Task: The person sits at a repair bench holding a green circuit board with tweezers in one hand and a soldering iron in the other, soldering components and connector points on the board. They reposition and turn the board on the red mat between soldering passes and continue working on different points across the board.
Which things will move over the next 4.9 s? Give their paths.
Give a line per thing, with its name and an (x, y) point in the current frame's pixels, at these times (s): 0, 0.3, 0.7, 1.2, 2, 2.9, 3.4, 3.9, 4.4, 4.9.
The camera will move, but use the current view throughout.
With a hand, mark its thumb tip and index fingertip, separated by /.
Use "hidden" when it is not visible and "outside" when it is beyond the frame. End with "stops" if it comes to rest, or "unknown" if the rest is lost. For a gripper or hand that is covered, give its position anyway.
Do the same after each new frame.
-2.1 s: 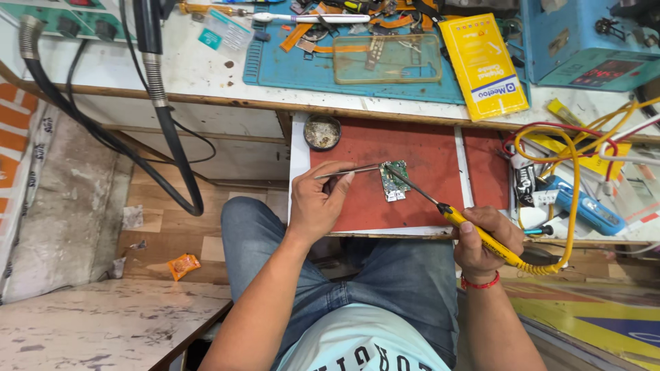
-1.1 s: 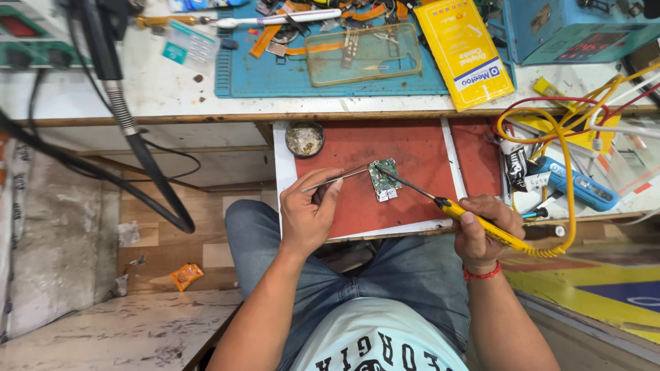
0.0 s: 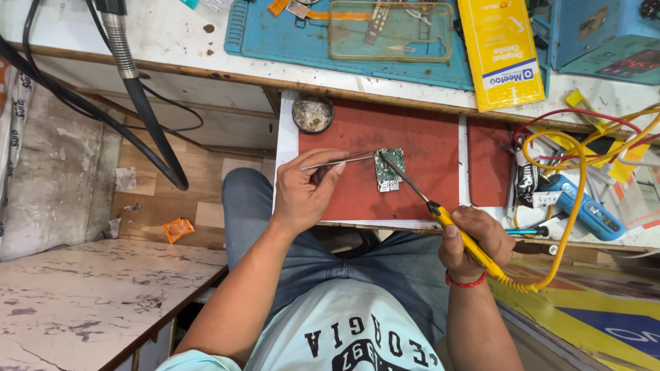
yellow soldering iron: (447, 221) (457, 219) (456, 190) (396, 155) (398, 162) (473, 229) (446, 224) stops
right hand: (452, 222)/(459, 219) (471, 227)/(473, 216) (475, 193)/(473, 188) (393, 145)/(400, 149) (396, 156)/(402, 155) (492, 232)/(491, 225) (452, 227)/(455, 223) (449, 229)/(453, 225) (446, 227)/(455, 226) (453, 224)/(458, 226)

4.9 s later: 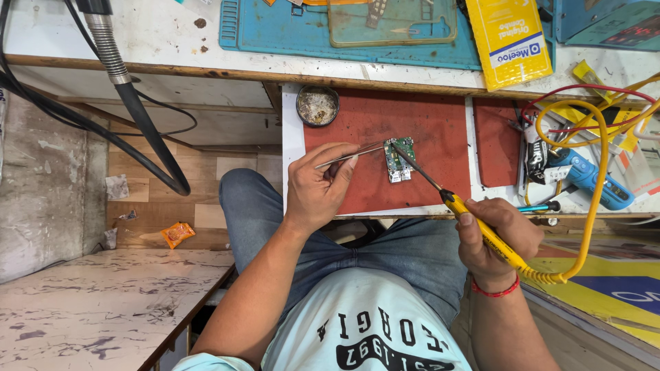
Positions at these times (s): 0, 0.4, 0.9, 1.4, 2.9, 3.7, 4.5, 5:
yellow soldering iron: (459, 208) (469, 206) (461, 209) (461, 209) (474, 207) (475, 210) (470, 208) (469, 208)
right hand: (466, 207)/(470, 208) (482, 210)/(484, 205) (471, 210)/(472, 207) (473, 213)/(474, 210) (487, 211)/(485, 205) (492, 215)/(492, 208) (484, 213)/(482, 206) (484, 214)/(482, 207)

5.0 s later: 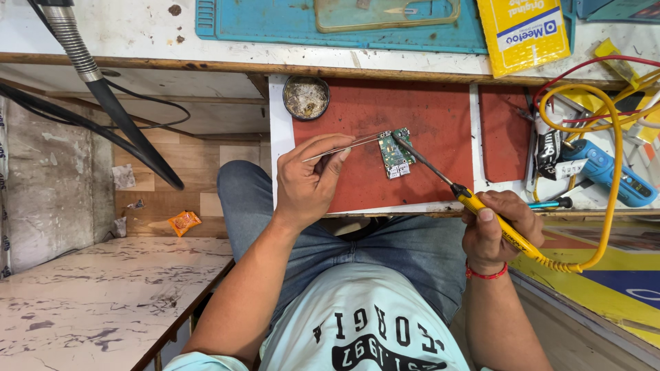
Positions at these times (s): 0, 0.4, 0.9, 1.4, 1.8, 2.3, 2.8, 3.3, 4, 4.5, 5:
yellow soldering iron: (473, 203) (473, 205) (473, 205) (470, 202) (470, 202) (471, 203) (470, 203) (470, 203) (470, 201) (471, 201) (494, 203)
right hand: (489, 210)/(487, 201) (488, 211)/(487, 202) (489, 211)/(488, 202) (486, 207)/(483, 199) (486, 208)/(483, 199) (487, 209)/(485, 199) (486, 209)/(485, 200) (486, 209)/(486, 200) (486, 207)/(484, 198) (486, 207)/(484, 198) (513, 210)/(509, 201)

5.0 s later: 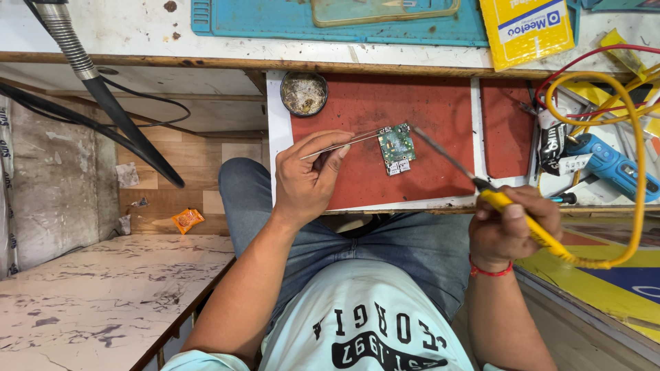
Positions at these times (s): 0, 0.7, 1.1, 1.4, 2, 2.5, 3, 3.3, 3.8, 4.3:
yellow soldering iron: (496, 199) (473, 200) (472, 200) (469, 200) (470, 203) (499, 198) (481, 195) (477, 194) (468, 199) (468, 199)
right hand: (515, 206)/(511, 197) (489, 207)/(488, 198) (487, 206)/(487, 198) (486, 206)/(486, 199) (485, 207)/(485, 200) (523, 207)/(519, 198) (497, 201)/(497, 193) (490, 199)/(488, 190) (480, 204)/(484, 193) (478, 206)/(482, 195)

